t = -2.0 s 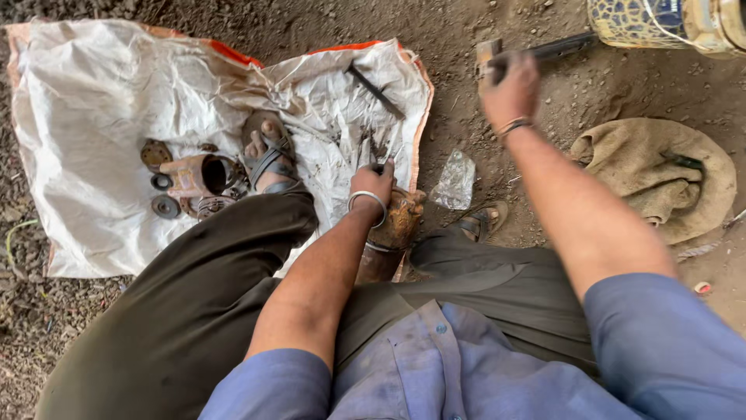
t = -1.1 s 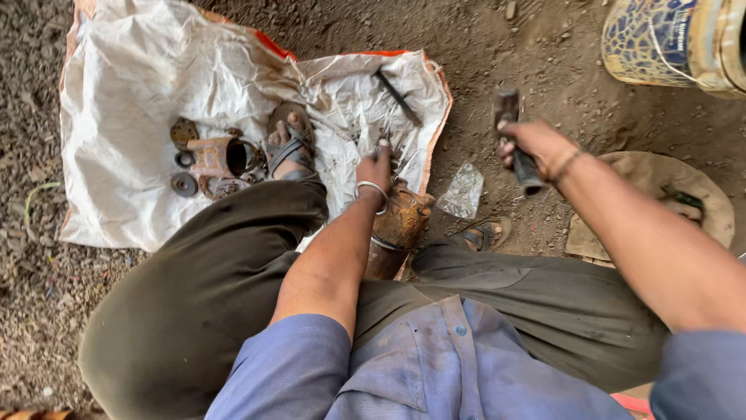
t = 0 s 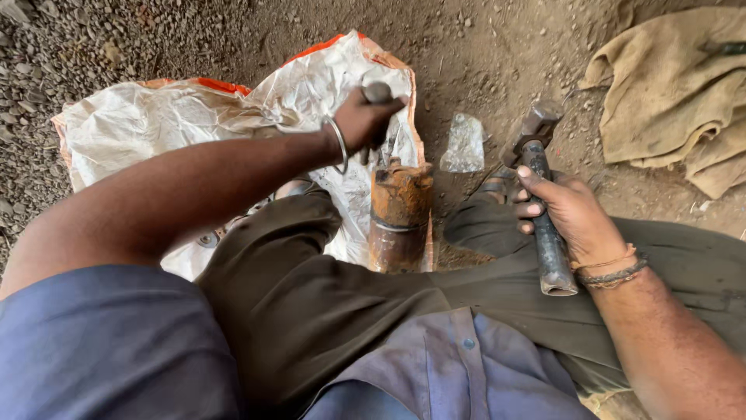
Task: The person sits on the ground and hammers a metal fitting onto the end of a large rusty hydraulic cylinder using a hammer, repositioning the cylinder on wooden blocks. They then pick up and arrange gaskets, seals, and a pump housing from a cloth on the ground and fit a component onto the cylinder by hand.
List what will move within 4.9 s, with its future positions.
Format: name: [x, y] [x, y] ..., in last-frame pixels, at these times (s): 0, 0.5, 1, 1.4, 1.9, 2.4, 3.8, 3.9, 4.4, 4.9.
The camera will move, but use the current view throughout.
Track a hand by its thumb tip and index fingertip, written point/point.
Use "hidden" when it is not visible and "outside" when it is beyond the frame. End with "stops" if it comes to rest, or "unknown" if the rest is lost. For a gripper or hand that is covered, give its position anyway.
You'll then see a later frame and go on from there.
short sledge hammer with black handle: [540, 181] [479, 214] [448, 220] [468, 242] [464, 248] [475, 218] [489, 214] [474, 220] [505, 321] [646, 280]
dark steel chisel: [374, 107] [409, 156] [432, 178] [428, 177] [429, 181] [423, 171] [422, 152] [425, 162] stops
left hand: [403, 98]/[383, 115] [417, 164]/[392, 177] [415, 203]/[396, 196] [397, 202]/[393, 196] [395, 205]/[387, 197] [393, 195]/[389, 188] [403, 183]/[387, 181] [403, 190]/[392, 185] [401, 196]/[398, 193] [398, 195]/[395, 187]
right hand: [525, 172]/[522, 184] [467, 211]/[466, 217] [434, 247]/[442, 236] [436, 265]/[453, 245] [430, 262]/[455, 250] [450, 245]/[471, 232] [453, 221]/[465, 232] [441, 227]/[458, 219] [514, 312]/[501, 318] [574, 259]/[569, 259]

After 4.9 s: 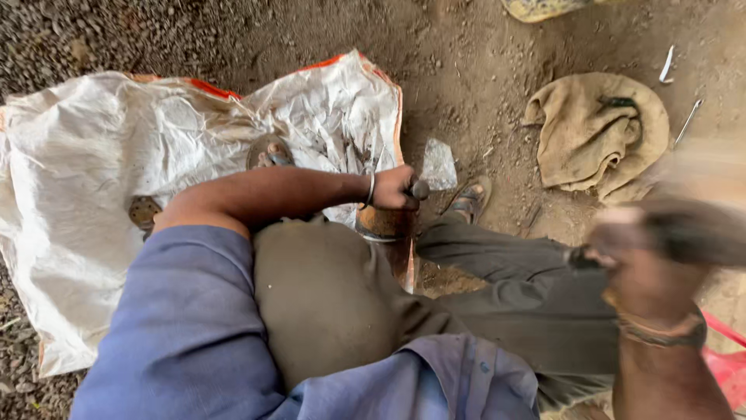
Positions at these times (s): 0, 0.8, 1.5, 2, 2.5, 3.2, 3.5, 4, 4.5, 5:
short sledge hammer with black handle: [682, 228] [455, 213] [517, 215] [579, 236] [613, 241] [448, 215] [502, 196] [472, 230] [539, 203] [552, 154]
dark steel chisel: [417, 190] [414, 197] [421, 166] [425, 188] [422, 190] [405, 197] [399, 172] [327, 119] [335, 115] [320, 133]
left hand: [412, 204]/[408, 196] [416, 203]/[406, 198] [438, 181]/[410, 182] [422, 204]/[416, 200] [420, 205]/[414, 199] [409, 212]/[412, 200] [406, 189]/[399, 184] [339, 110]/[318, 110] [326, 156]/[344, 145] [331, 155]/[331, 150]
right hand: [617, 221]/[606, 227] [448, 236]/[468, 235] [485, 222]/[494, 216] [640, 267]/[633, 282] [648, 225]/[619, 235] [444, 244]/[466, 249] [482, 217]/[488, 221] [463, 229]/[460, 229] [535, 221]/[531, 223] [561, 173]/[542, 184]

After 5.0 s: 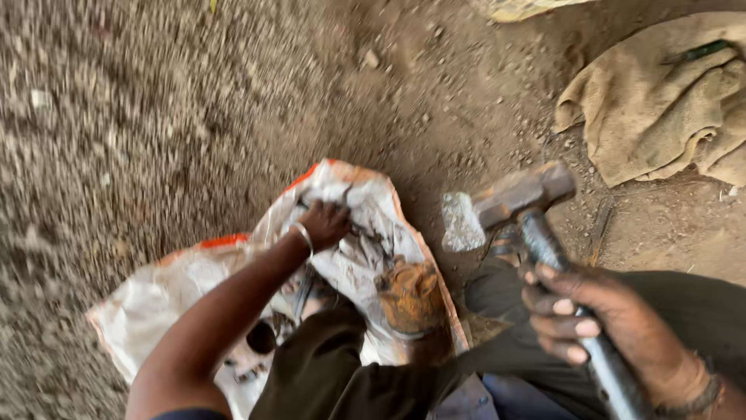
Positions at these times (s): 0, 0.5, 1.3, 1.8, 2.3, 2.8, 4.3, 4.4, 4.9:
short sledge hammer with black handle: [544, 247] [556, 276] outside outside hidden hidden outside [280, 343] [284, 307]
dark steel chisel: [330, 215] [466, 145] [568, 136] hidden hidden hidden [739, 274] [651, 204] [421, 145]
left hand: [347, 230]/[346, 224] [464, 146]/[457, 146] [632, 154]/[576, 145] unknown
right hand: [556, 275]/[538, 285] [581, 287]/[565, 291] outside outside unknown

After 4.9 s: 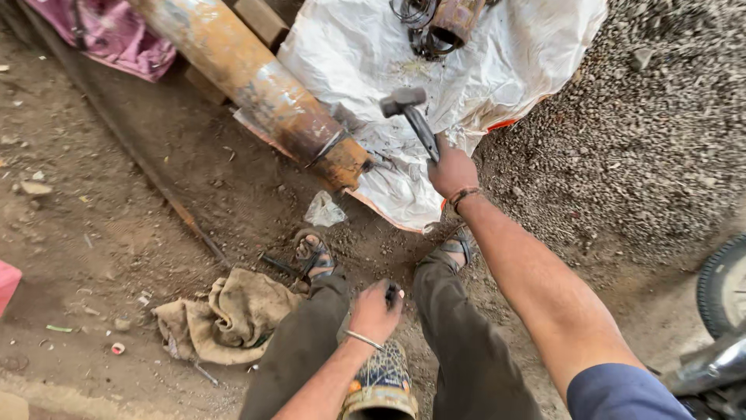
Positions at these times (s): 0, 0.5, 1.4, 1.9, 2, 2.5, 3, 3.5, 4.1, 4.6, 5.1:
short sledge hammer with black handle: [416, 121] [414, 114] [414, 114] [414, 114] [414, 114] [408, 110] [407, 108] [440, 165] [416, 189] [413, 168] [379, 180]
dark steel chisel: [390, 293] hidden hidden hidden hidden hidden [338, 224] hidden hidden hidden hidden
large rusty cylinder: [242, 72] [242, 72] [242, 72] [242, 72] [242, 72] [242, 72] [242, 72] [242, 72] [270, 89] [273, 88] [291, 107]
rusty pump housing: [452, 21] [452, 21] [475, 39] [501, 96] [500, 96] stops
left hand: [401, 295]/[392, 291] [377, 225]/[364, 210] [388, 216]/[377, 201] [397, 223]/[387, 207] [398, 224]/[388, 207] [409, 239]/[399, 222] [350, 219]/[340, 220] [340, 169]/[351, 162] [300, 157]/[329, 135] [298, 146]/[324, 121] [308, 148]/[333, 128]
right hand: [427, 158]/[436, 135] [455, 70]/[478, 65] [453, 34]/[490, 20] [483, 105]/[510, 88] [487, 110]/[515, 91] [406, 126]/[416, 107] [397, 119]/[408, 108] [420, 166]/[425, 146] [415, 199]/[424, 191] [401, 171]/[413, 153] [379, 176]/[390, 150]

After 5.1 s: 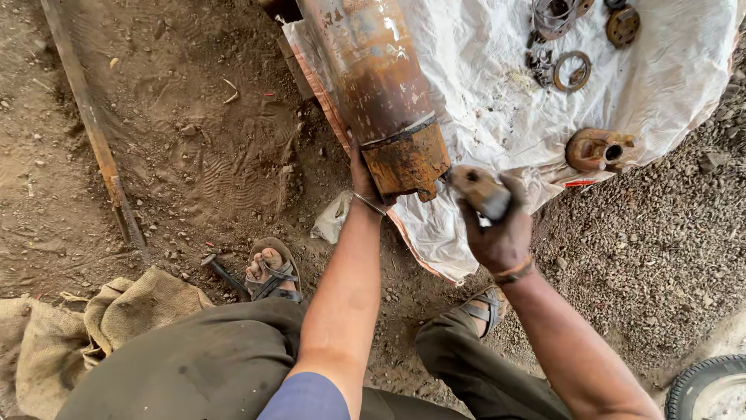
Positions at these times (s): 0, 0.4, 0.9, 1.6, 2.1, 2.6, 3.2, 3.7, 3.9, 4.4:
short sledge hammer with black handle: [484, 201] [564, 210] [578, 212] [540, 203] [580, 237] [493, 201] [522, 185] [534, 200] [539, 206] [539, 206]
large rusty cylinder: [371, 64] [381, 83] [381, 91] [388, 102] [389, 103] [392, 92] [377, 46] outside outside outside
left hand: [353, 132]/[392, 121] [354, 136]/[384, 125] [353, 133]/[391, 119] [354, 138]/[388, 126] [349, 137]/[383, 124] [349, 139]/[383, 124] [353, 139]/[386, 126] [362, 126]/[404, 120] [362, 122]/[407, 117] [360, 124]/[400, 112]
right hand: [457, 197]/[500, 167] [506, 198]/[568, 164] [534, 195]/[622, 197] [489, 193]/[535, 168] [472, 196]/[497, 178] [464, 194]/[500, 161] [491, 186]/[521, 153] [436, 185]/[465, 127] [398, 191]/[437, 99] [412, 174]/[443, 91]

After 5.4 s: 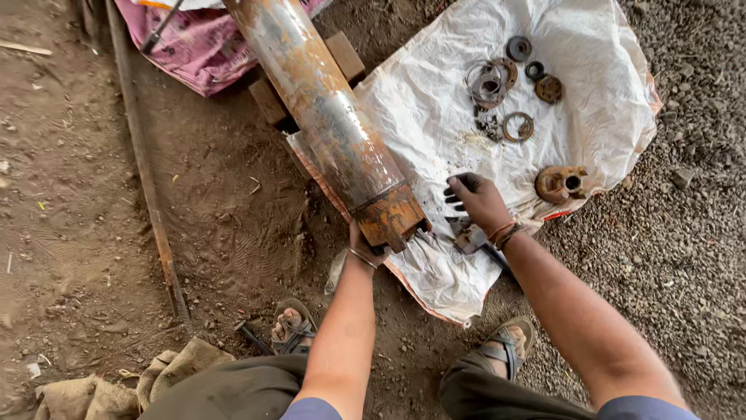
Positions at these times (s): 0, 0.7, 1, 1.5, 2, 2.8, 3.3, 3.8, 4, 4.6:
short sledge hammer with black handle: [480, 245] [462, 233] [494, 255] hidden hidden [508, 266] [492, 214] [471, 208] [511, 214] [482, 254]
large rusty cylinder: [321, 99] [331, 124] [327, 113] [325, 98] [327, 99] [337, 116] [347, 136] [351, 153] [363, 183] [360, 204]
left hand: [358, 202]/[387, 197] [354, 204]/[387, 200] [350, 203]/[384, 195] [354, 195]/[391, 185] [358, 196]/[386, 184] [363, 201]/[391, 190] [364, 203]/[389, 192] [359, 209]/[388, 199] [358, 212]/[383, 204] [349, 224]/[380, 215]
right hand: [447, 187]/[448, 185] [458, 230]/[471, 212] [420, 176]/[419, 188] [426, 153]/[410, 180] [451, 207]/[465, 213] [488, 263]/[492, 265] [481, 225]/[496, 200] [462, 220]/[474, 198] [499, 220]/[508, 202] [473, 265]/[483, 249]

